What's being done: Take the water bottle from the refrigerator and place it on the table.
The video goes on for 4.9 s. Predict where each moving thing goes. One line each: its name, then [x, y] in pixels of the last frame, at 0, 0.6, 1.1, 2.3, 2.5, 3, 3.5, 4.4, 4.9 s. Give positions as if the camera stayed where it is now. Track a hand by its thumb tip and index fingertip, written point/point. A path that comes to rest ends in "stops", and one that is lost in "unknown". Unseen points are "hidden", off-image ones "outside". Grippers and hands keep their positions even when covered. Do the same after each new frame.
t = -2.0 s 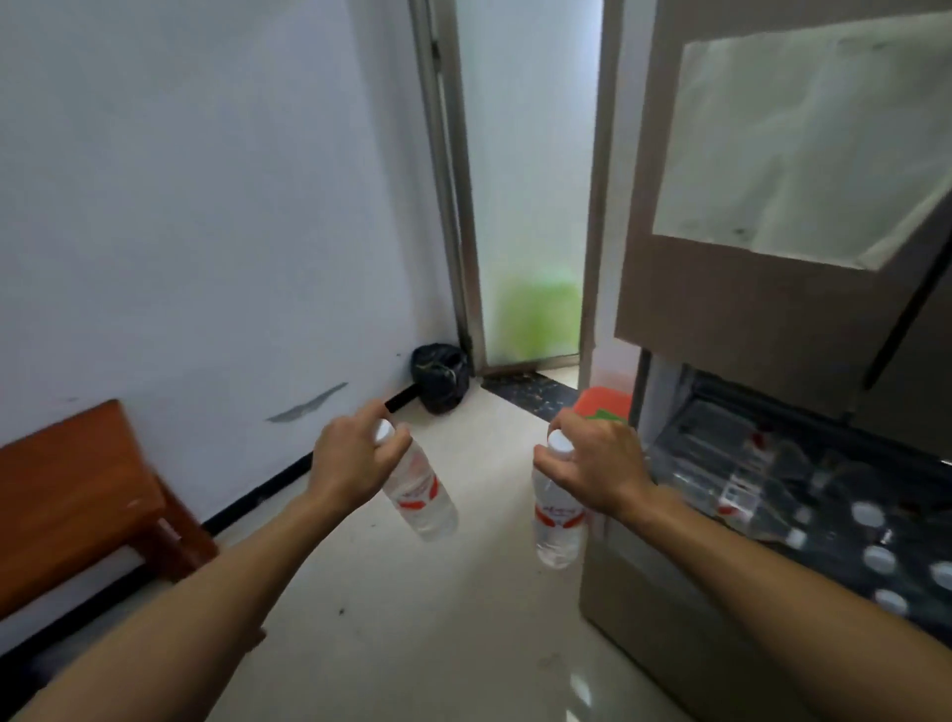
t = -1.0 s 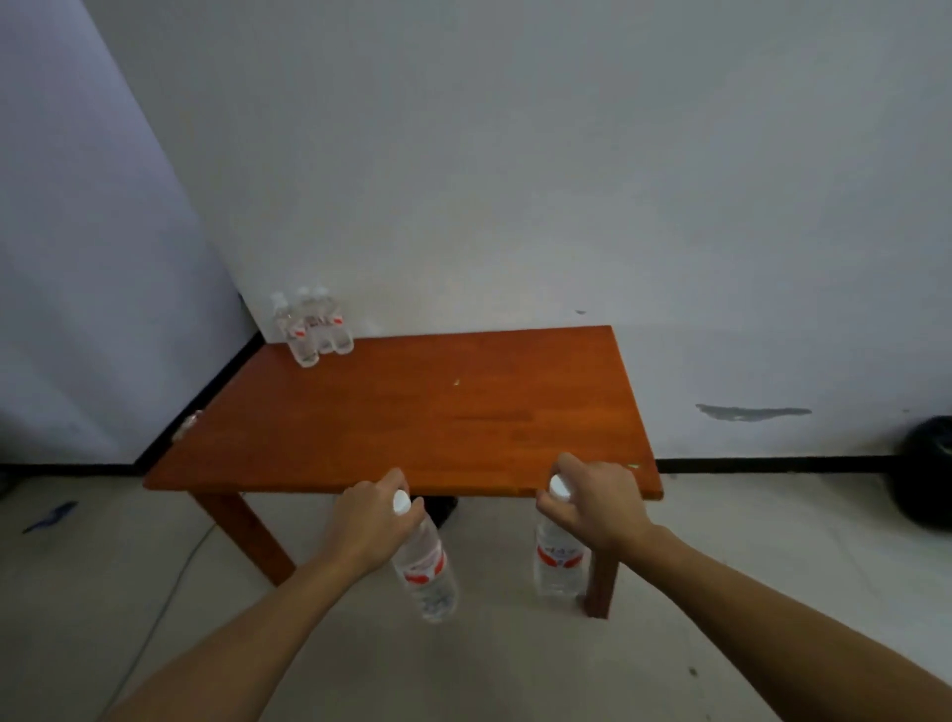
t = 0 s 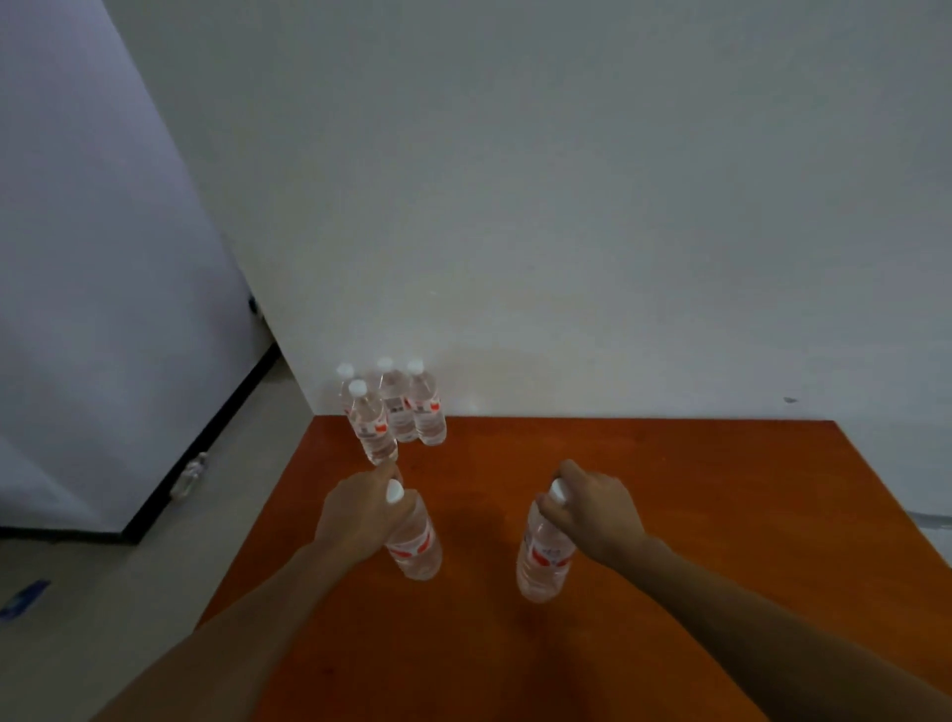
clear water bottle with red label: [411, 533] [367, 354] [330, 339] hidden hidden hidden hidden hidden hidden
clear water bottle with red label: [546, 546] [429, 374] [398, 358] hidden hidden hidden hidden hidden hidden
left hand: [417, 489]/[401, 487] [406, 393]/[405, 390] [404, 389]/[405, 380] outside unknown
right hand: [535, 492]/[554, 489] [449, 383]/[460, 378] [440, 372]/[453, 365] unknown

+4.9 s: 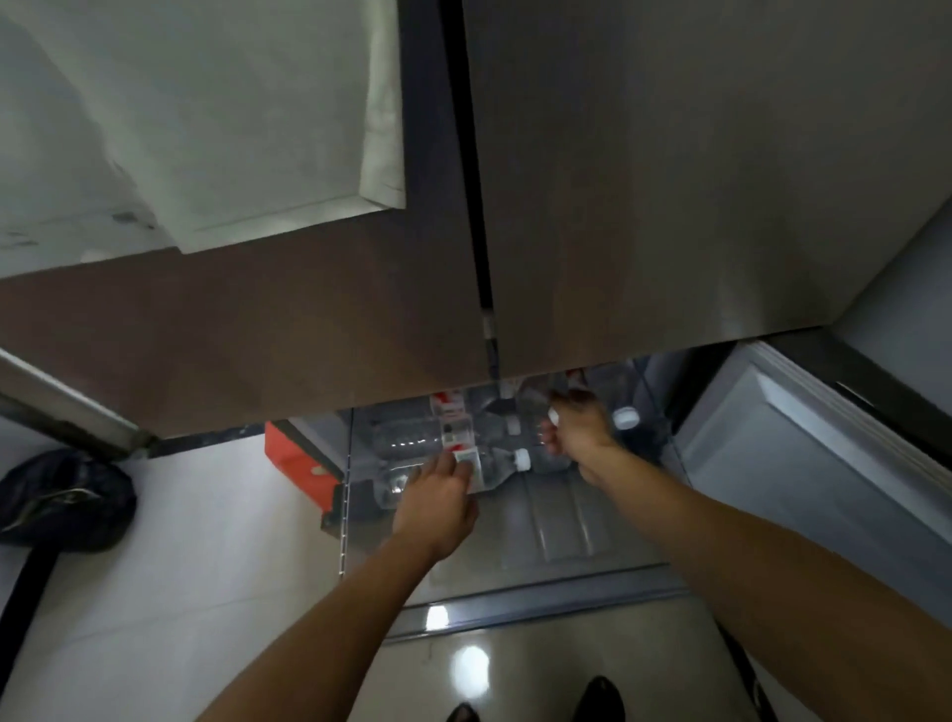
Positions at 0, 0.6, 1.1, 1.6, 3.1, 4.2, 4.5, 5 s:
clear water bottle with red label: [454, 473] [441, 494] [403, 482] [395, 488] hidden hidden hidden hidden
clear water bottle with red label: [544, 405] [549, 404] [549, 411] [561, 481] hidden hidden hidden hidden
left hand: [474, 496]/[470, 465] [511, 515]/[508, 478] [414, 484]/[399, 465] [400, 460]/[383, 442] unknown
right hand: [550, 397]/[542, 401] [555, 393]/[558, 392] [565, 411]/[554, 414] [614, 426]/[621, 434] unknown

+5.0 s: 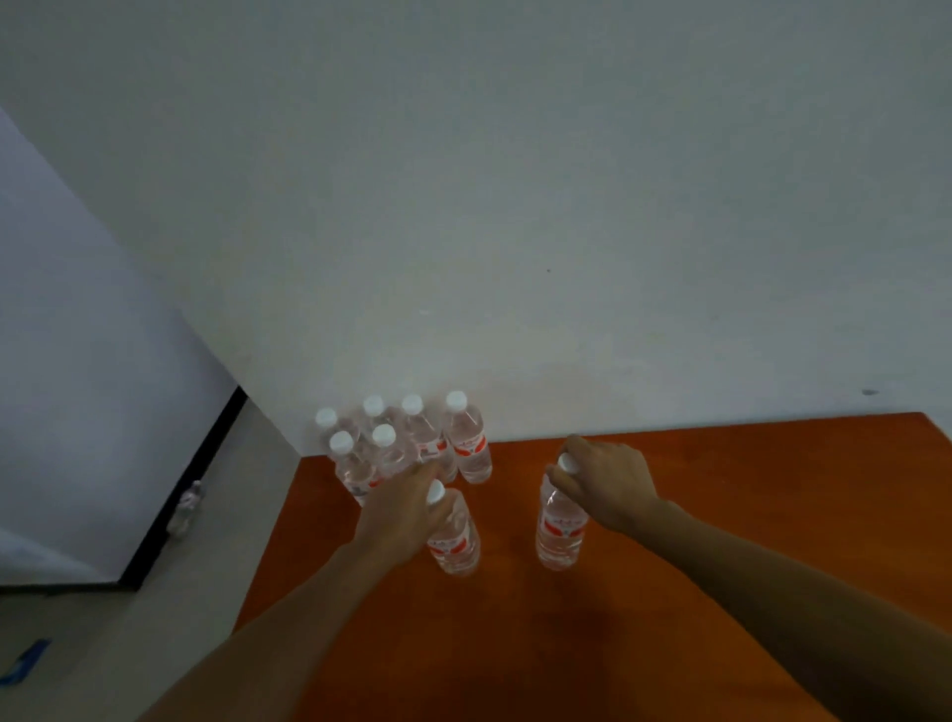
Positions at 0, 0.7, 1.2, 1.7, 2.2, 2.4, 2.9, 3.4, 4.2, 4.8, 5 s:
clear water bottle with red label: [452, 531] [446, 475] stops
clear water bottle with red label: [562, 517] [509, 432] stops
left hand: [458, 489]/[447, 480] [446, 436]/[440, 423] [455, 413]/[454, 402] [827, 668]/[806, 635] unknown
right hand: [544, 462]/[564, 455] [486, 393]/[502, 382] [529, 434]/[546, 402] outside unknown

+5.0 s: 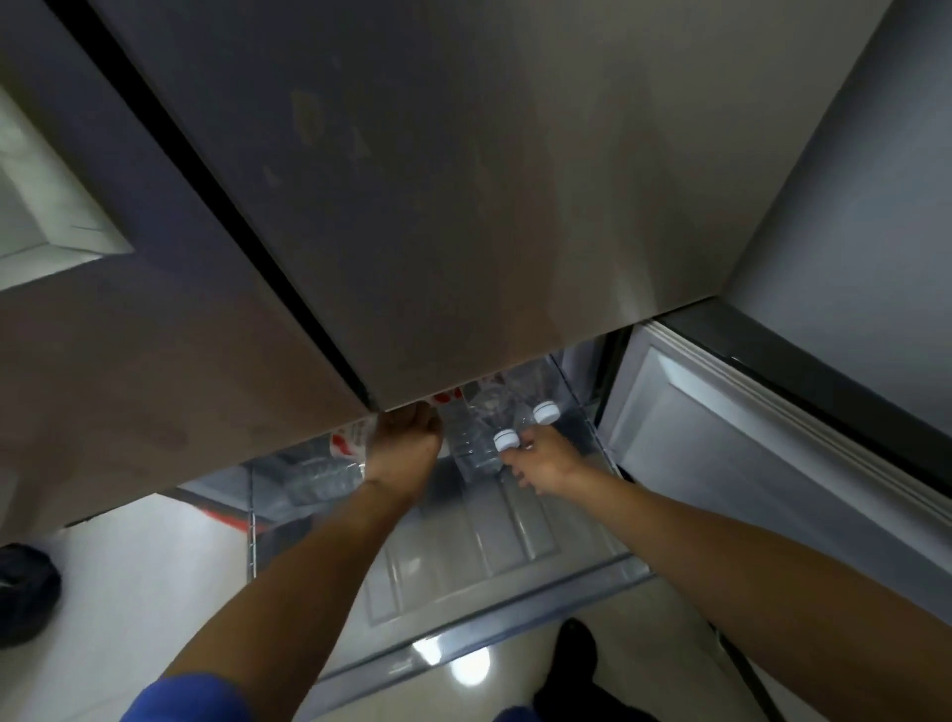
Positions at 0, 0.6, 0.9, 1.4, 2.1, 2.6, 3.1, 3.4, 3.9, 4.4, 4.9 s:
clear water bottle with red label: [357, 442] [292, 482] [296, 548] [213, 692] hidden hidden hidden hidden hidden hidden hidden
clear water bottle with red label: [491, 411] [487, 396] [494, 424] [410, 497] outside hidden hidden hidden hidden hidden hidden
left hand: [418, 457]/[425, 434] [336, 536]/[325, 510] [289, 518]/[268, 516] [101, 684]/outside unknown
right hand: [499, 455]/[507, 458] [482, 420]/[487, 429] [525, 444]/[530, 458] [419, 469]/[457, 441] unknown

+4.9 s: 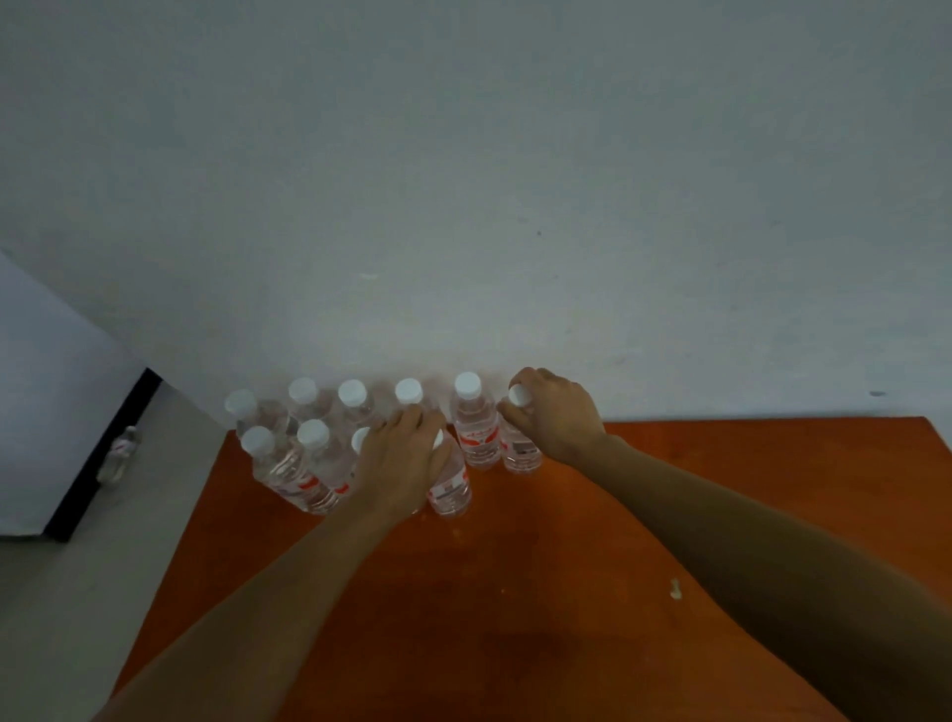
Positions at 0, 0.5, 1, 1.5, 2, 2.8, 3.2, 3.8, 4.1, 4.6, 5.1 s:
left hand: [449, 442]/[442, 423] [439, 497]/[439, 469] outside unknown
right hand: [501, 400]/[518, 387] [555, 486]/[581, 437] outside unknown

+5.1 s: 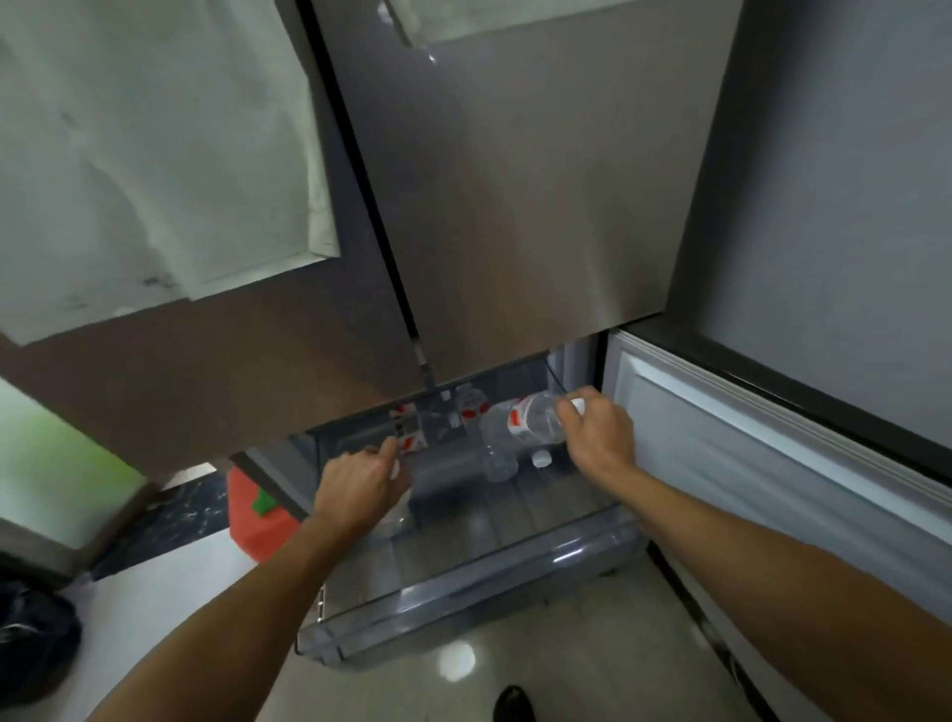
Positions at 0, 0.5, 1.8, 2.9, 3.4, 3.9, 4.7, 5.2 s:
clear water bottle with red label: [391, 499] [235, 643] hidden hidden hidden hidden hidden hidden
clear water bottle with red label: [528, 421] [404, 494] hidden hidden hidden hidden hidden hidden
left hand: [408, 463]/[394, 445] [173, 558]/[128, 585] unknown
right hand: [562, 398]/[569, 404] [395, 424]/[421, 411] unknown

